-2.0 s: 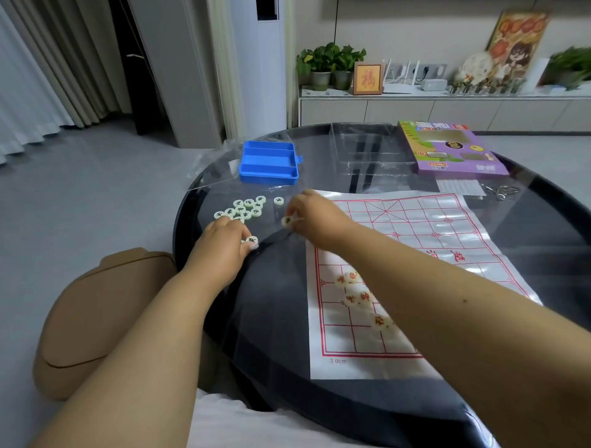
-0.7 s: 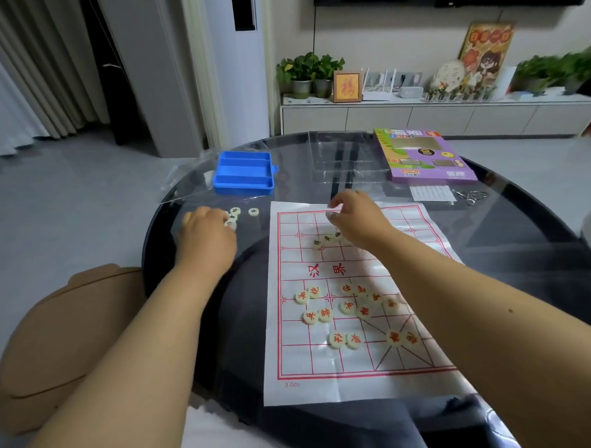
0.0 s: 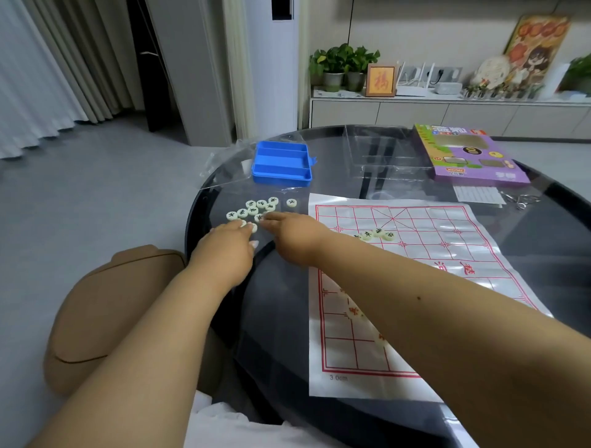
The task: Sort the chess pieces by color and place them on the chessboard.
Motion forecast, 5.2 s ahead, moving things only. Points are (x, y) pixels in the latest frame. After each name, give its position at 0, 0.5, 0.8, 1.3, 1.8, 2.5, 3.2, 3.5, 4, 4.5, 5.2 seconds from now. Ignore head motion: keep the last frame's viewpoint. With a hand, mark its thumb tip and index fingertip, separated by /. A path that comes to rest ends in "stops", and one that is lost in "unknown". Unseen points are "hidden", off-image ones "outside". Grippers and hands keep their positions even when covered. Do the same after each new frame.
pair of green chess pieces: hidden hidden hidden hidden hidden hidden hidden (242, 232) (247, 234) (253, 235) (310, 217)
pair of green chess pieces: hidden hidden hidden hidden hidden hidden hidden hidden (276, 223) (267, 229) (392, 206)
pair of green chess pieces: hidden (247, 236) (247, 237) (270, 225) (347, 214) (359, 229) stops
pair of green chess pieces: hidden (266, 225) (263, 229) (315, 208) (402, 223) (404, 230) hidden hidden hidden hidden hidden
left hand: (254, 237)/(251, 220) (251, 239)/(246, 224) (252, 239)/(247, 231) (278, 225)/(271, 222) (359, 211)/(349, 203) (265, 207)/(256, 203) (252, 239)/(250, 225) (249, 236)/(240, 219) (251, 233)/(244, 231) (257, 233)/(250, 228) (319, 215)/(310, 210)
right hand: (280, 238)/(259, 214) (262, 229)/(259, 205) (261, 230)/(260, 221) (308, 209)/(312, 205) (396, 221)/(395, 220) (403, 208)/(402, 210) (279, 215)/(268, 195) (281, 228)/(270, 210) (274, 228)/(270, 215) (266, 229)/(265, 221) (386, 205)/(389, 203)

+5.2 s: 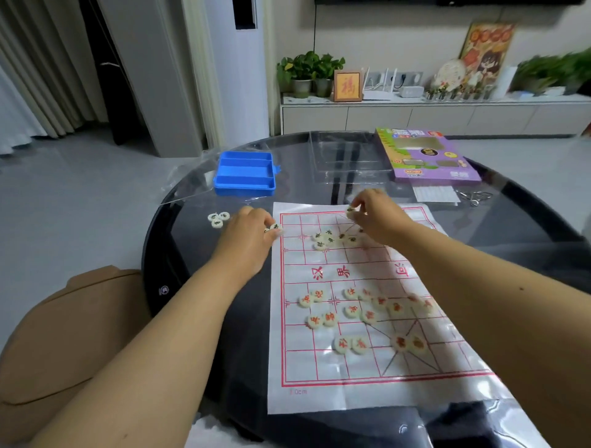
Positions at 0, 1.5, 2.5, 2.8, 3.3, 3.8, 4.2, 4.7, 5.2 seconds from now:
pair of green chess pieces: hidden hidden (240, 234) (274, 221) (393, 235) (399, 249) stops
pair of green chess pieces: hidden hidden (223, 236) (240, 228) (307, 245) (312, 253) stops
pair of green chess pieces: (272, 227) hidden hidden hidden (308, 229) stops
pair of green chess pieces: (353, 211) (379, 226) stops
left hand: (280, 225)/(272, 220) (245, 242)/(239, 218) (228, 237)/(219, 233) (249, 227)/(236, 224) (319, 246)/(308, 232) (321, 244)/(311, 228) (340, 266)/(327, 250) (307, 291)/(303, 283) (304, 296)/(301, 290)
right hand: (348, 210)/(351, 207) (261, 221)/(247, 203) (245, 237)/(242, 220) (270, 221)/(273, 215) (390, 235)/(387, 229) (412, 245)/(408, 229) (428, 274)/(421, 262) (431, 317)/(427, 307) (412, 322)/(403, 309)

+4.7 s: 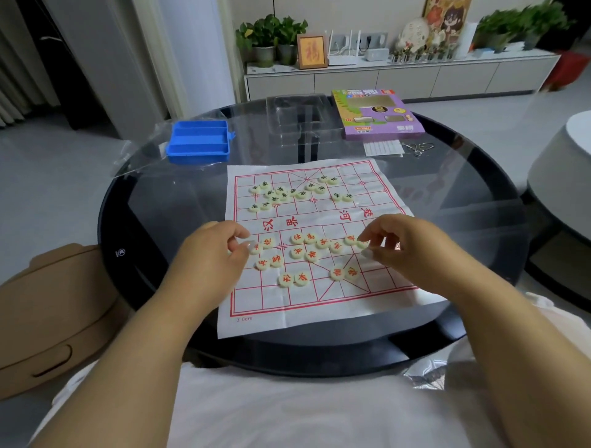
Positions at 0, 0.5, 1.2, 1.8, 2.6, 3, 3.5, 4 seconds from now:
red general chess piece: (276, 261) (276, 261) (276, 261) (329, 257) (346, 297) stops
left hand: (251, 237)/(248, 231) (251, 243)/(250, 240) (249, 241)/(248, 242) (236, 234)/(238, 232) (233, 229)/(233, 222) stops
right hand: (360, 248)/(356, 239) (347, 255)/(339, 246) (280, 256)/(269, 240) (326, 267)/(323, 252) (343, 303)/(336, 289) (345, 265)/(344, 253) (350, 258)/(350, 248) (272, 283)/(276, 261)

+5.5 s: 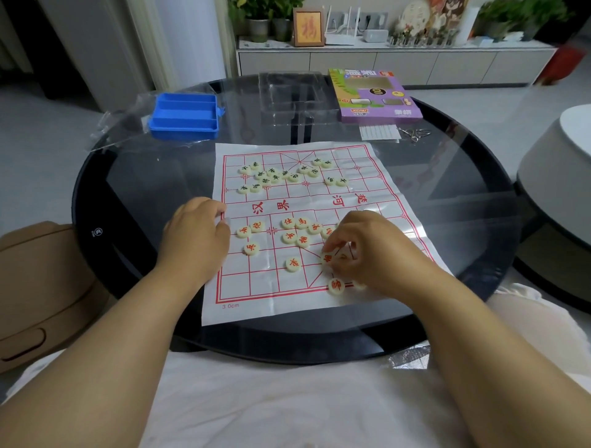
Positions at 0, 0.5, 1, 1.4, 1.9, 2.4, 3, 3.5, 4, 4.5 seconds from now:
red elephant chess piece: (328, 258) (388, 260) (384, 277) stops
red horse chess piece: (328, 232) (328, 232) (328, 232) (328, 232) (330, 233) (368, 226) (412, 272) stops
red chariot chess piece: (343, 226) (343, 226) (343, 226) (343, 226) (343, 226) (343, 226) (343, 226) (343, 226) (345, 223) (421, 239)
right hand: (321, 263)/(318, 245) (384, 264)/(378, 256) (382, 281)/(373, 273) (361, 229)/(362, 224) (322, 234)/(322, 217) (362, 231)/(362, 221) (414, 277)/(404, 267) (405, 252)/(396, 241) (335, 224)/(342, 209) (414, 246)/(412, 237)

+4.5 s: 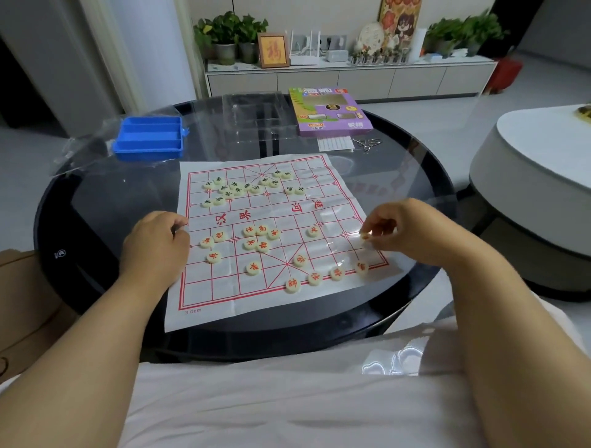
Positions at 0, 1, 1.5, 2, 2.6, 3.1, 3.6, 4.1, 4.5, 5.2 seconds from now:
red chariot chess piece: (366, 235) hidden hidden hidden (377, 264) stops
red advisor chess piece: (248, 231) (248, 231) (248, 231) (251, 228) (268, 281) (269, 286) stops
red elephant chess piece: (263, 247) (263, 247) (263, 247) (263, 247) (263, 247) (263, 247) (263, 247) (263, 247) (263, 244) (240, 292)
right hand: (362, 242)/(359, 234) (338, 243)/(334, 233) (271, 227)/(270, 220) (249, 230)/(243, 219) (266, 283)/(258, 272) (268, 286)/(257, 275) (295, 225)/(295, 215) (272, 230)/(270, 220) (259, 246)/(257, 235) (237, 289)/(231, 274)

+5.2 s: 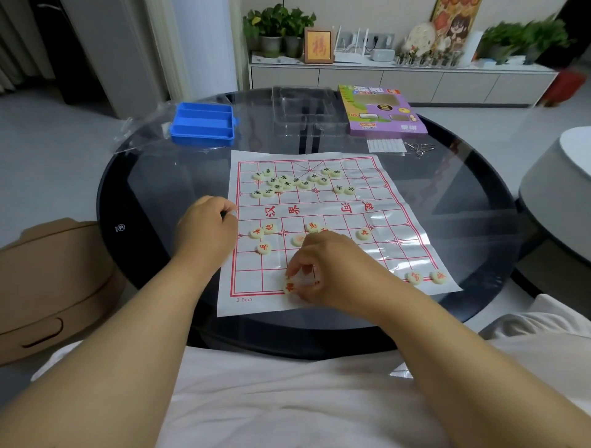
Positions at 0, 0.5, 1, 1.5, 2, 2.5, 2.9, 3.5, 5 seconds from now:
red horse chess piece: (312, 226) (313, 225) (285, 231) (264, 287) (262, 292) stops
red chariot chess piece: (303, 265) (303, 265) (303, 265) (303, 265) (303, 265) (303, 265) (303, 265) (250, 274) (234, 294)
red soldier chess piece: (351, 262) (351, 262) (351, 262) (351, 262) (351, 262) (351, 262) hidden hidden (394, 214)
right hand: (288, 284)/(282, 269) (313, 221)/(316, 210) (277, 237)/(277, 225) (256, 288)/(255, 274) (309, 221)/(302, 209) (370, 204)/(368, 196) (323, 250)/(317, 235) (243, 277)/(239, 263) (385, 212)/(393, 210)

